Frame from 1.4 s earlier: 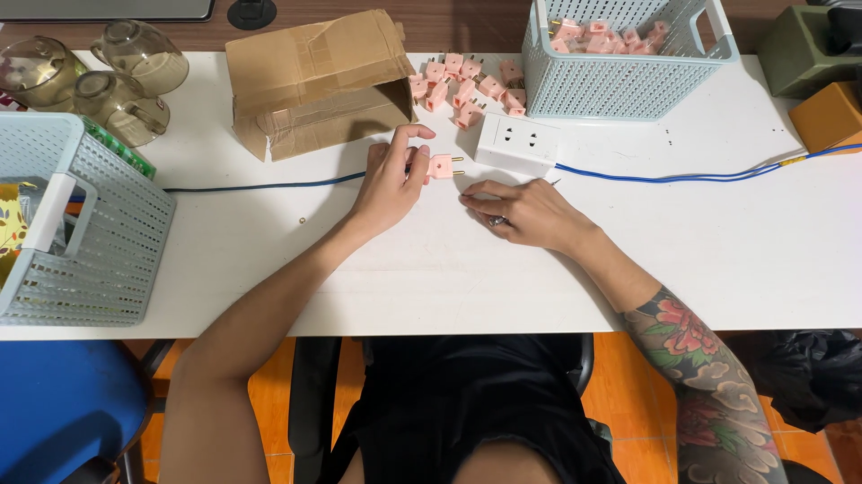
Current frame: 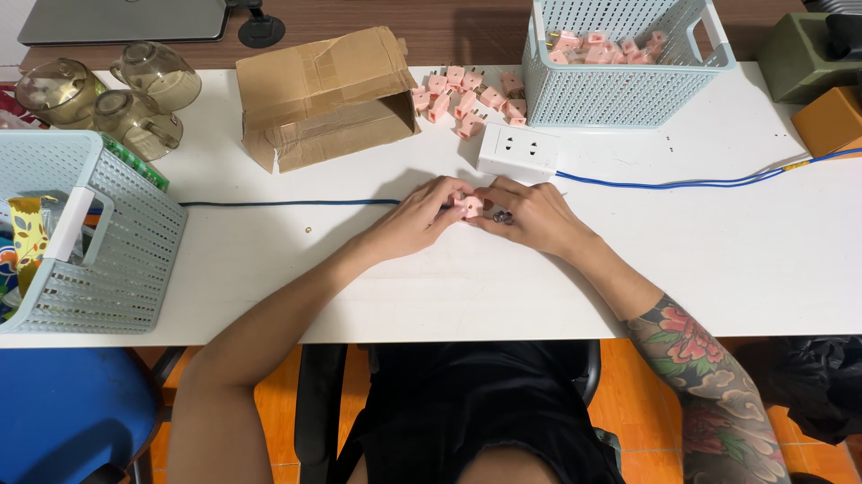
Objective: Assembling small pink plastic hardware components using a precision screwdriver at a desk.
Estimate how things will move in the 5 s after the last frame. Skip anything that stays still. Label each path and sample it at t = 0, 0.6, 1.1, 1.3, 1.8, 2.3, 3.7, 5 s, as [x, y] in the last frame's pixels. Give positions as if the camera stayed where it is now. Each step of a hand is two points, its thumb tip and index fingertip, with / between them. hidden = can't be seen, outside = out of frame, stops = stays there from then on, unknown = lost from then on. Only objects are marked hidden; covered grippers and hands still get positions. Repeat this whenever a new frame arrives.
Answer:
pink plug body with metal prongs: [469, 208] [468, 210] [471, 213] [471, 213] [473, 213] [476, 216] [483, 220] [484, 220]
pink plug cover: [470, 204] [495, 181] [490, 191] stops
clear purple-handled screwdriver: [502, 216] [529, 189] [520, 179] [517, 172] [519, 165] [517, 169] [502, 181] [500, 181]
left hand: [461, 208]/[470, 189] [467, 221]/[472, 199] [474, 223]/[475, 208] [475, 224]/[473, 206] [476, 223]/[472, 207] [478, 227]/[476, 207] [477, 229]/[478, 226] [481, 231]/[480, 226]
right hand: [474, 222]/[478, 198] [497, 194]/[504, 175] [512, 190]/[503, 169] [503, 179]/[496, 163] [509, 172]/[508, 147] [509, 170]/[510, 142] [495, 183]/[497, 157] [487, 185]/[501, 157]

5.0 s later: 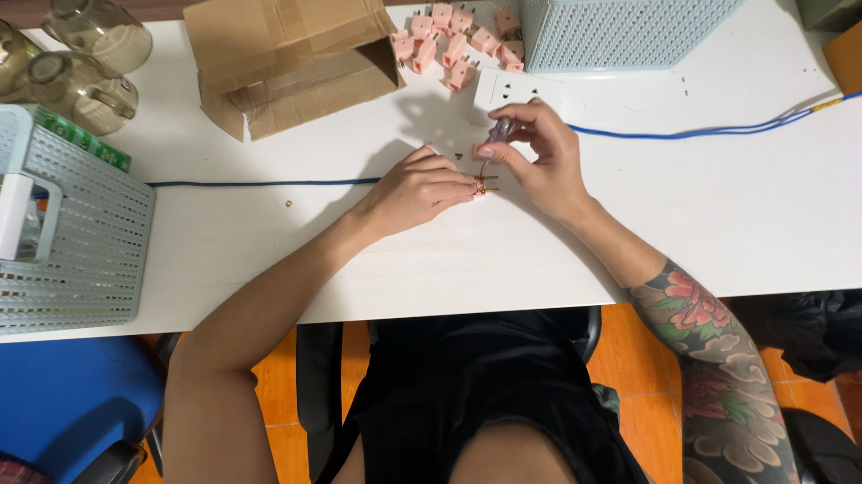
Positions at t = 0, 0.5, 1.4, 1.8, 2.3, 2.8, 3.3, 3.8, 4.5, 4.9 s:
right hand: [480, 147]/[494, 114] [482, 148]/[496, 119] [486, 143]/[481, 112] [487, 143]/[478, 115] [482, 146]/[476, 118] [495, 142]/[475, 116] [491, 147]/[482, 123] [494, 143]/[479, 113] [498, 142]/[482, 107] [489, 143]/[488, 102]

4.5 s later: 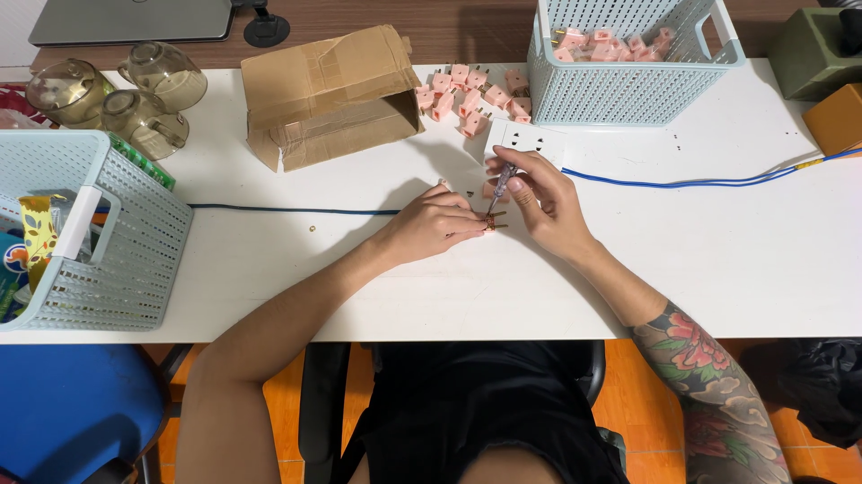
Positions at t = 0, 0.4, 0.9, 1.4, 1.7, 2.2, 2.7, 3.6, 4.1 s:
right hand: [507, 180]/[493, 150] [499, 180]/[498, 145] [495, 188]/[501, 157] [500, 194]/[498, 168] [501, 198]/[496, 181] [501, 195]/[497, 174] [492, 203]/[495, 177] [501, 198]/[494, 175] [505, 191]/[488, 173]

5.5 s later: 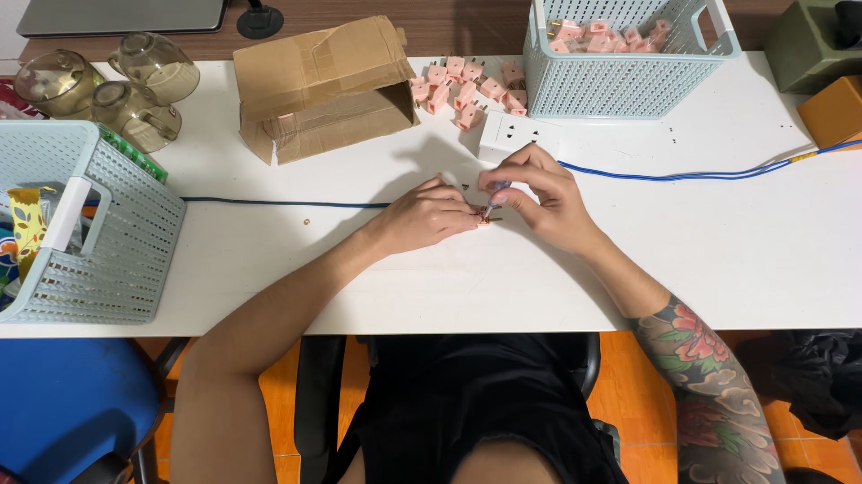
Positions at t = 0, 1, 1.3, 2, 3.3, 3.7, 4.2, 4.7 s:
clear purple-handled screwdriver: [496, 194] [513, 205] [509, 209] [509, 206] [519, 199] [516, 202] [513, 202] [513, 191]
left hand: [476, 225]/[481, 222] [475, 224]/[476, 217] [476, 226]/[476, 210] [467, 210]/[471, 204] [425, 185]/[431, 169] [438, 187]/[444, 175] [441, 186]/[444, 180] [482, 219]/[476, 203]
right hand: [494, 193]/[484, 173] [490, 218]/[490, 212] [487, 222]/[490, 217] [481, 225]/[486, 204] [488, 217]/[495, 196] [485, 223]/[491, 201] [485, 221]/[488, 198] [503, 199]/[492, 189]

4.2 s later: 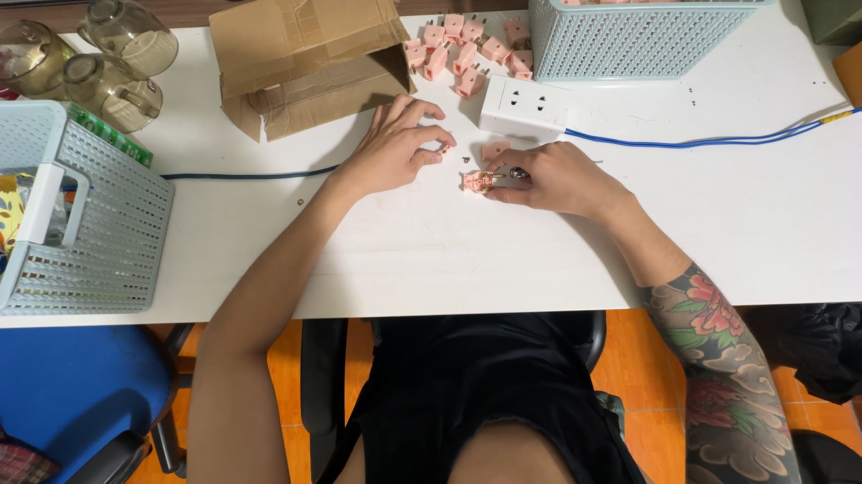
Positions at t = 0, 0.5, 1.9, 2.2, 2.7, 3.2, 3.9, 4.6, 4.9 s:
clear purple-handled screwdriver: [519, 173] [519, 162] [510, 140] [506, 143] [506, 148] [494, 153] stops
left hand: [441, 158]/[444, 151] [485, 193]/[479, 176] [486, 194]/[475, 187] stops
right hand: [489, 195]/[492, 170] [507, 171]/[495, 160] [518, 139]/[505, 113] [517, 143]/[503, 112] [512, 144]/[495, 114] [495, 158]/[489, 124] [495, 148]/[495, 114] [506, 139]/[493, 121] [507, 141]/[491, 120]

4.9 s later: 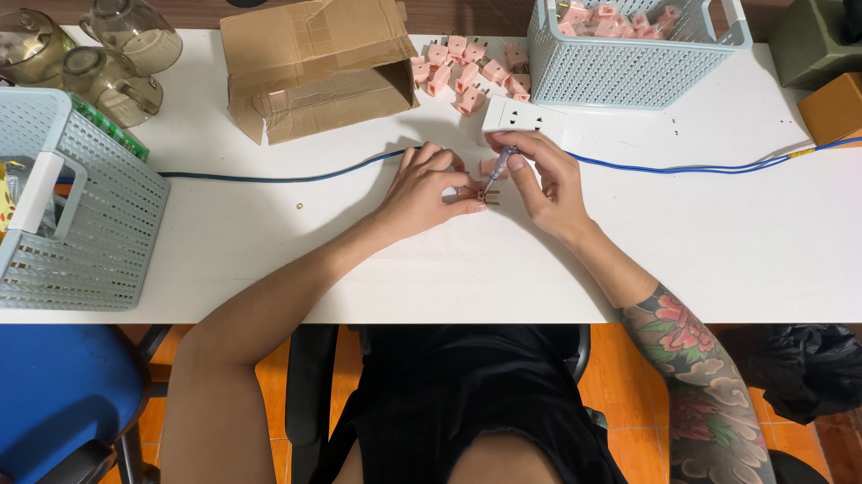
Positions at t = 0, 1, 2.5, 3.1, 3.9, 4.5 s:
pink plug body with metal prongs: [475, 195] [471, 195] [446, 138] [434, 138] [446, 140] [457, 161]
pink plug cover: [489, 167] [484, 175] [447, 132] [433, 135] [445, 137] [457, 156]
clear purple-handled screwdriver: [500, 165] [524, 175] [513, 144] [498, 175] [491, 179] [499, 168]
left hand: [481, 209]/[472, 196] [455, 211]/[456, 184] [442, 139]/[444, 116] [432, 140]/[439, 122] [441, 146]/[446, 125] [457, 167]/[465, 144]
right hand: [510, 156]/[495, 136] [489, 189]/[493, 164] [485, 155]/[486, 122] [481, 168]/[475, 164] [474, 179]/[477, 177] [469, 169]/[473, 159]

